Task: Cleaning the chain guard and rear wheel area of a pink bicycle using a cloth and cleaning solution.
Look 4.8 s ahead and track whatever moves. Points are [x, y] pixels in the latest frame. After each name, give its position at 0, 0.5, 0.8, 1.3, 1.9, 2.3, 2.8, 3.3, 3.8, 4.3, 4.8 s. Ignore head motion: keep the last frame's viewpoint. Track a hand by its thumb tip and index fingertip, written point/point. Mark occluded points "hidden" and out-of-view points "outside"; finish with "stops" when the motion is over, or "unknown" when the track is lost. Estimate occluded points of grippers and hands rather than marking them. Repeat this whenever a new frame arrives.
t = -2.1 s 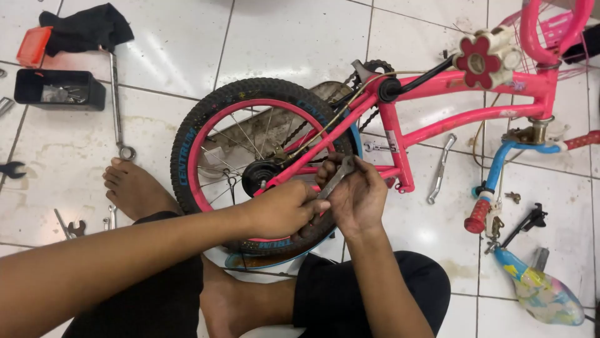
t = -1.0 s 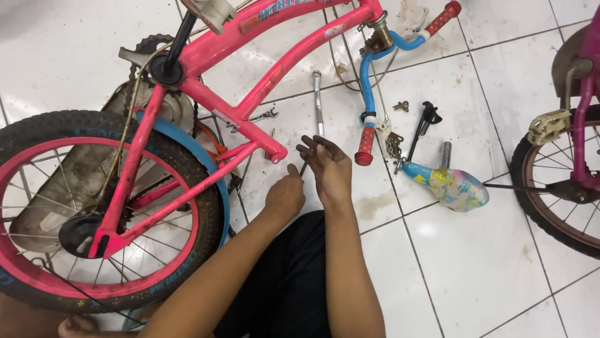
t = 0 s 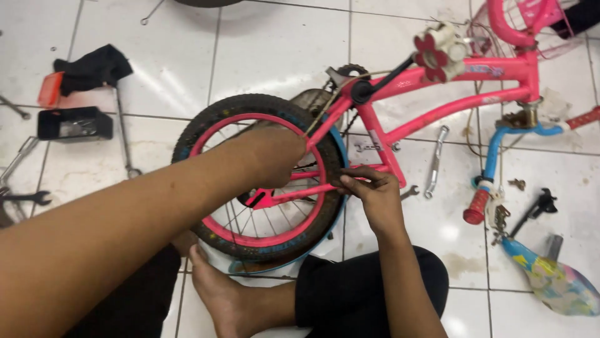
thin beige brake cable: [323, 113] [296, 116] [282, 116] [275, 117] [279, 120] [280, 118] [278, 117] [277, 118] [275, 117] stops
left hand: [282, 170]/[284, 163] [249, 163]/[252, 166] [240, 167]/[241, 168] [234, 155]/[236, 162] [225, 177]/[234, 161] [233, 169]/[236, 167] stops
right hand: [344, 179]/[346, 172] [254, 173]/[261, 164] [241, 176]/[249, 166] [255, 155]/[252, 163] [254, 161]/[253, 164] [249, 169]/[247, 170] [244, 169]/[242, 173] [241, 171]/[244, 171] [242, 176]/[248, 169] [241, 173]/[248, 169] [240, 170]/[238, 163]

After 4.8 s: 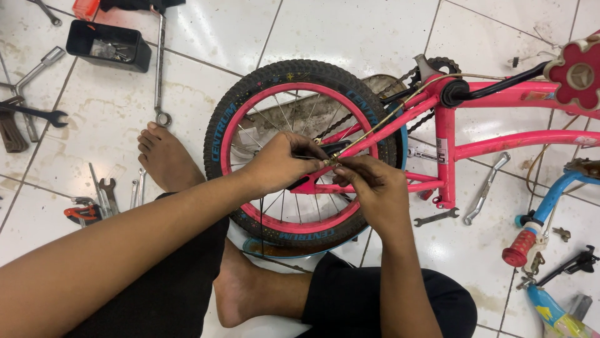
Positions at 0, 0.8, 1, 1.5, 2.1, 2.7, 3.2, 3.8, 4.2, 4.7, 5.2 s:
right hand: [337, 170]/[337, 162] [329, 172]/[328, 163] [333, 173]/[333, 164] [332, 176]/[331, 169] [332, 179]/[333, 167] [329, 181]/[332, 168] [330, 180]/[335, 169] [331, 177]/[333, 169] [329, 177]/[334, 171] [329, 178]/[331, 171] [325, 181]/[334, 173]

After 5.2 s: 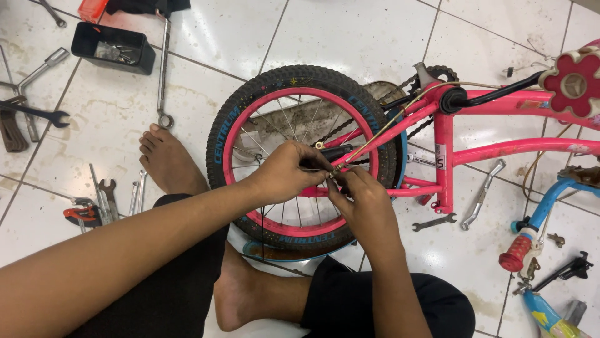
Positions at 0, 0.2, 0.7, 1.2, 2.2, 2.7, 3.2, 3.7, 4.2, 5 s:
left hand: [327, 180]/[331, 172] [326, 178]/[330, 171] [326, 178]/[330, 171] [323, 177]/[329, 170] [323, 176]/[329, 169] [323, 177]/[327, 170] [322, 175]/[328, 169] [322, 175]/[327, 168] [310, 160]/[316, 160] [303, 137]/[306, 136]
right hand: [325, 186]/[334, 178] [328, 183]/[336, 167] [323, 184]/[331, 177] [329, 194]/[335, 181] [336, 189]/[340, 189] [335, 189]/[342, 201] [333, 188]/[333, 182] [331, 192]/[333, 165] [389, 165]/[413, 150] [375, 172]/[406, 152]

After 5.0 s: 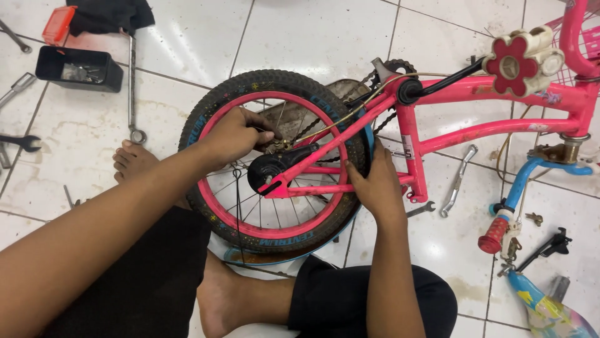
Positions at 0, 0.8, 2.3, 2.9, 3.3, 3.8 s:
thin beige brake cable: [349, 115] [338, 114] [336, 115] [334, 113] [333, 113] [345, 107]
left hand: [270, 136]/[273, 135] [261, 129]/[268, 129] [273, 155]/[279, 148] [274, 157]/[278, 152] [274, 157]/[277, 151] [272, 149]/[278, 142]
right hand: [344, 163]/[373, 142] [280, 147]/[279, 131] [288, 154]/[285, 141] [289, 154]/[285, 143] [284, 158]/[286, 132] [292, 148]/[301, 120]

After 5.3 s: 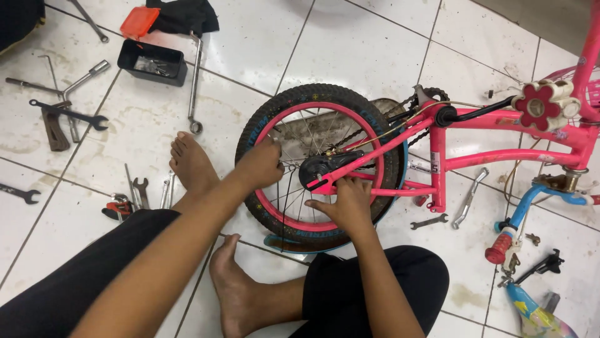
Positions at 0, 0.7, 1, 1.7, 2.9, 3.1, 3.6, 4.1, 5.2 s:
pink-rimmed rear wheel with black hub brake: [317, 167] [297, 148] [297, 153] [287, 146] [281, 131] [279, 133] [280, 133] [276, 136] [275, 144]
pink children's bicycle frame: [450, 139] [462, 128] [459, 130] [453, 134] [456, 136] [453, 137] [459, 136] [448, 143] [448, 143]
thin beige brake cable: [391, 130] [391, 130] [391, 130] [391, 130] hidden hidden [395, 123] [387, 143] hidden
dark bicycle chain: [416, 138] [416, 138] [416, 138] [416, 138] [416, 138] [416, 138] [416, 138] [416, 138] [330, 164]
left hand: [280, 166]/[276, 154] [262, 158]/[258, 161] [265, 152]/[261, 156] [264, 136]/[260, 137] [263, 113]/[260, 116] [261, 113]/[259, 117] [260, 115]/[259, 117] [261, 119]/[257, 119] [266, 125]/[256, 137]
right hand: [308, 205]/[329, 180] [332, 201]/[358, 188] [332, 198]/[360, 187] [358, 184]/[364, 190] [376, 168]/[374, 163] [373, 167]/[372, 161] [386, 112]/[391, 112] [367, 167]/[363, 162] [312, 94]/[306, 94]

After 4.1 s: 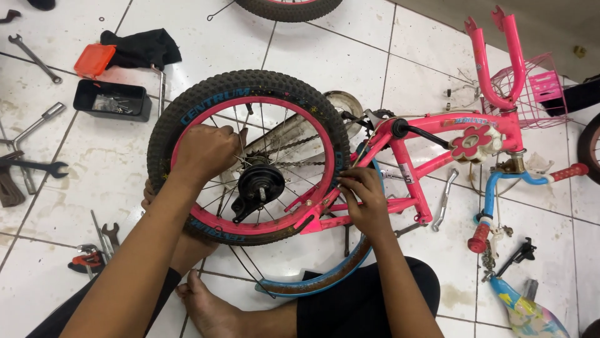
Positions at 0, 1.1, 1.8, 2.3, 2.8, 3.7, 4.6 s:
pink-rimmed rear wheel with black hub brake: [249, 158] [247, 166] [222, 166] [197, 160] [267, 191] outside outside
dark bicycle chain: [303, 163] [295, 160] [300, 220] stops
left hand: [232, 143]/[228, 143] [237, 150]/[228, 162] [205, 151]/[202, 163] [196, 133]/[190, 144] [246, 153]/[259, 157] [292, 309]/[292, 232] [329, 302]/[324, 258]
right hand: [341, 183]/[336, 179] [282, 114]/[276, 113] [288, 116]/[287, 120] [306, 201]/[314, 161] [354, 265]/[360, 237] outside outside

